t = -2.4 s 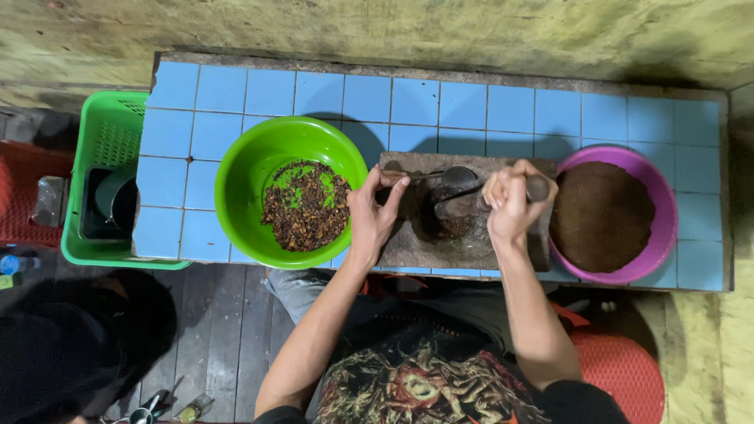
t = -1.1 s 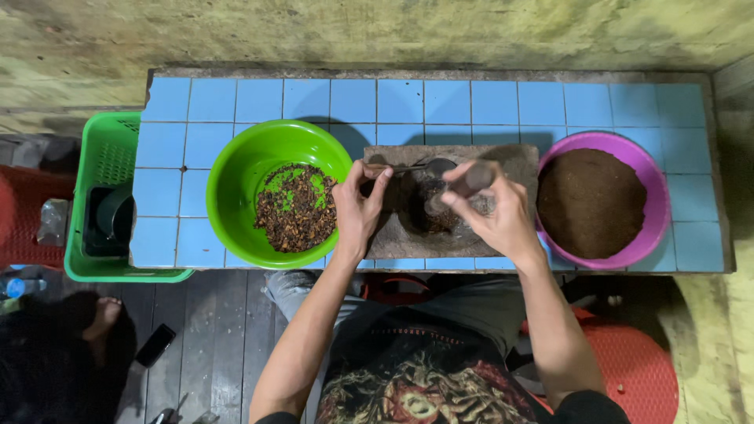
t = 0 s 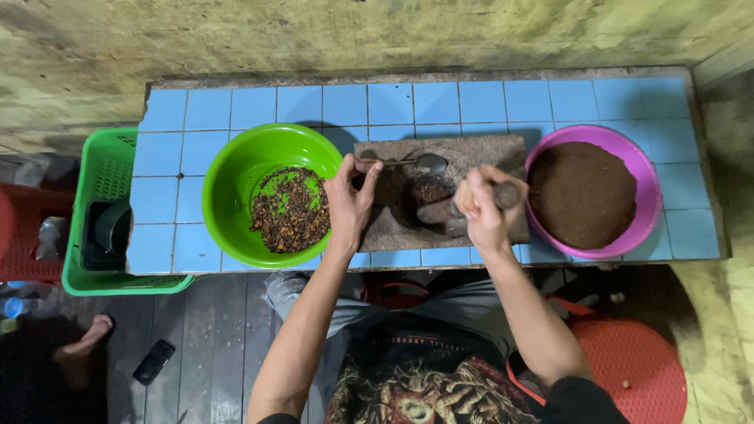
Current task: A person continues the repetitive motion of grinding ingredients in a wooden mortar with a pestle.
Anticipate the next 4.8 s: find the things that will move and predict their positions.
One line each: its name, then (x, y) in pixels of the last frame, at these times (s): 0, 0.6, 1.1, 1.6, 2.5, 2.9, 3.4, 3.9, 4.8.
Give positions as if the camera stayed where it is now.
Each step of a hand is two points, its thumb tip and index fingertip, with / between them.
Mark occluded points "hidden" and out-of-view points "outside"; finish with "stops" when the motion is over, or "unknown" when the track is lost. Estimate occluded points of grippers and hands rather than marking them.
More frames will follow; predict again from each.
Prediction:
wooden pestle: (464, 205) (533, 223) (535, 225) (537, 223) (536, 229) (538, 227) (526, 225) (508, 227) (536, 234)
metal spoon with wooden handle: (401, 163) (400, 202) (412, 206) (408, 208) (404, 207) (406, 204) (395, 206) stops
left hand: (382, 163)/(373, 173) (396, 202)/(392, 205) (410, 207)/(410, 209) (406, 199)/(400, 207) (399, 198)/(400, 203) (390, 202)/(408, 199) (394, 206)/(385, 211) (391, 190)/(384, 196) (388, 202)/(382, 209)
right hand: (473, 173)/(477, 205) (609, 214)/(591, 238) (613, 212)/(592, 239) (618, 212)/(596, 237) (616, 218)/(594, 243) (621, 220)/(596, 243) (597, 215)/(576, 241) (587, 218)/(563, 240) (657, 257)/(600, 261)

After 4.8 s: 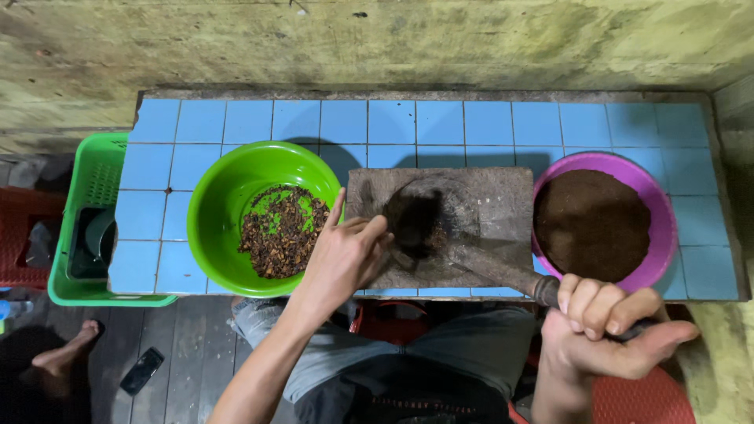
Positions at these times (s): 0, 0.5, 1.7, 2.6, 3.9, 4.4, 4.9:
wooden pestle: (544, 289) (535, 286) (535, 282) (528, 284) (506, 272) (476, 247) (485, 245)
metal spoon with wooden handle: (391, 238) (401, 241) (408, 238) (396, 237) (393, 198) (396, 193) (392, 192)
left hand: (381, 236)/(375, 245) (400, 237)/(387, 244) (408, 229)/(397, 242) (380, 238)/(393, 228) (371, 207)/(351, 224) (381, 202)/(365, 215) (379, 200)/(363, 213)
right hand: (688, 336)/(618, 327) (669, 321)/(602, 317) (661, 310)/(595, 314) (651, 312)/(589, 315) (611, 284)/(563, 293) (561, 235)/(521, 253) (577, 239)/(533, 255)

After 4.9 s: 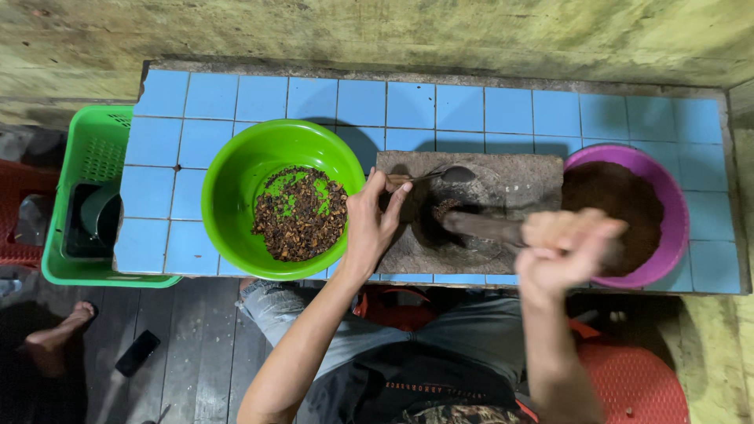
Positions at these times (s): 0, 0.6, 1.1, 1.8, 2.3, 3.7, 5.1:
wooden pestle: (521, 233) (515, 226) (537, 221) (524, 222) (528, 212) (501, 216) (510, 218)
right hand: (621, 228)/(571, 244) (608, 207)/(563, 230) (662, 204)/(602, 231) (594, 197)/(572, 227) (590, 181)/(579, 218) (549, 187)/(534, 219) (552, 200)/(547, 226)

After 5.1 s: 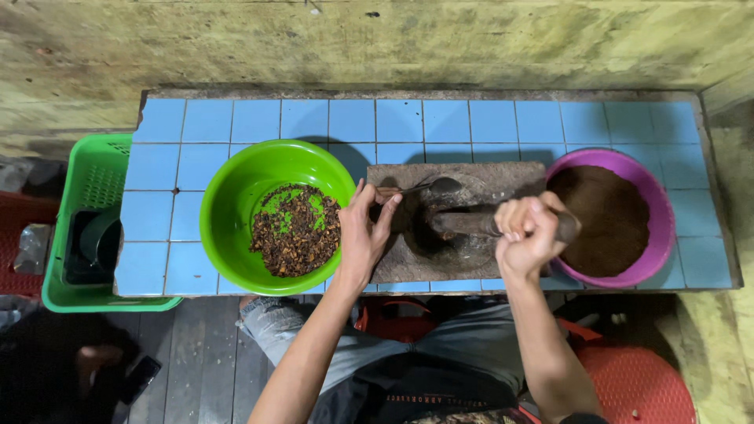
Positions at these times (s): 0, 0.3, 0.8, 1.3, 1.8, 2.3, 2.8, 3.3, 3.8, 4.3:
wooden pestle: (497, 224) (486, 219) (497, 221) (516, 231) (522, 241) (520, 232) (495, 231) (488, 227) (484, 239) (483, 244)
right hand: (535, 204)/(533, 229) (521, 195)/(518, 221) (538, 201)/(540, 222) (580, 223)/(568, 246) (590, 229)/(582, 254) (585, 220)/(578, 243) (533, 223)/(528, 245) (526, 215)/(524, 236) (524, 235)/(518, 256) (524, 241)/(519, 261)

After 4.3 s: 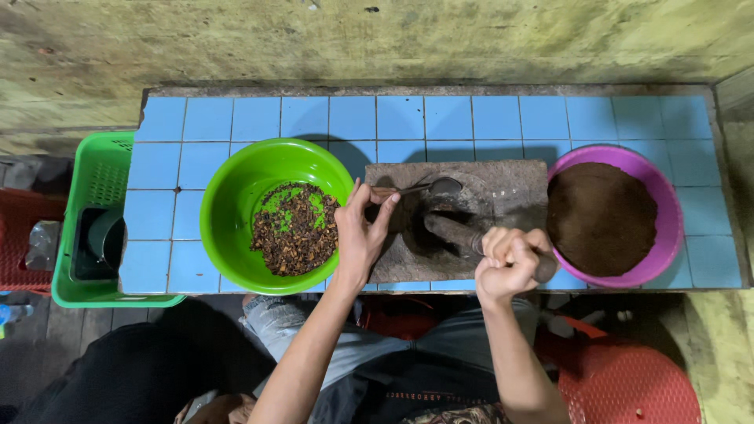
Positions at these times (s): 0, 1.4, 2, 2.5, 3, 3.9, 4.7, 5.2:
wooden pestle: (481, 244) (507, 226) (507, 232) (490, 231) (488, 235) (518, 237) (495, 229) (515, 236)
right hand: (522, 241)/(518, 261) (570, 215)/(559, 238) (575, 220)/(560, 246) (541, 216)/(533, 240) (535, 226)/(529, 244) (588, 224)/(579, 250) (543, 220)/(533, 243) (580, 231)/(569, 254)

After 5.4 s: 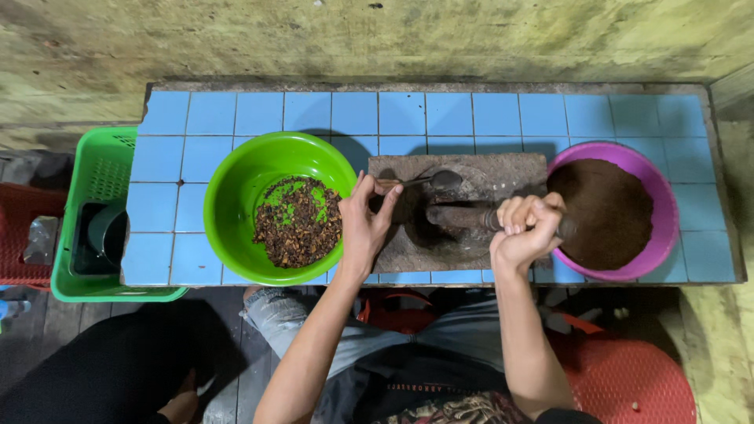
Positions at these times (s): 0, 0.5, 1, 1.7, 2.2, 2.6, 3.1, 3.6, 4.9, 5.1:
wooden pestle: (492, 219) (491, 213) (493, 217) (495, 221) (501, 220) (524, 216) (535, 217) (537, 220) (506, 216) (503, 210)
right hand: (541, 202)/(537, 225) (528, 194)/(527, 217) (542, 204)/(537, 225) (543, 209)/(536, 233) (556, 208)/(550, 229) (605, 198)/(590, 220) (617, 195)/(603, 224) (608, 199)/(597, 226) (562, 194)/(556, 217) (563, 186)/(558, 209)

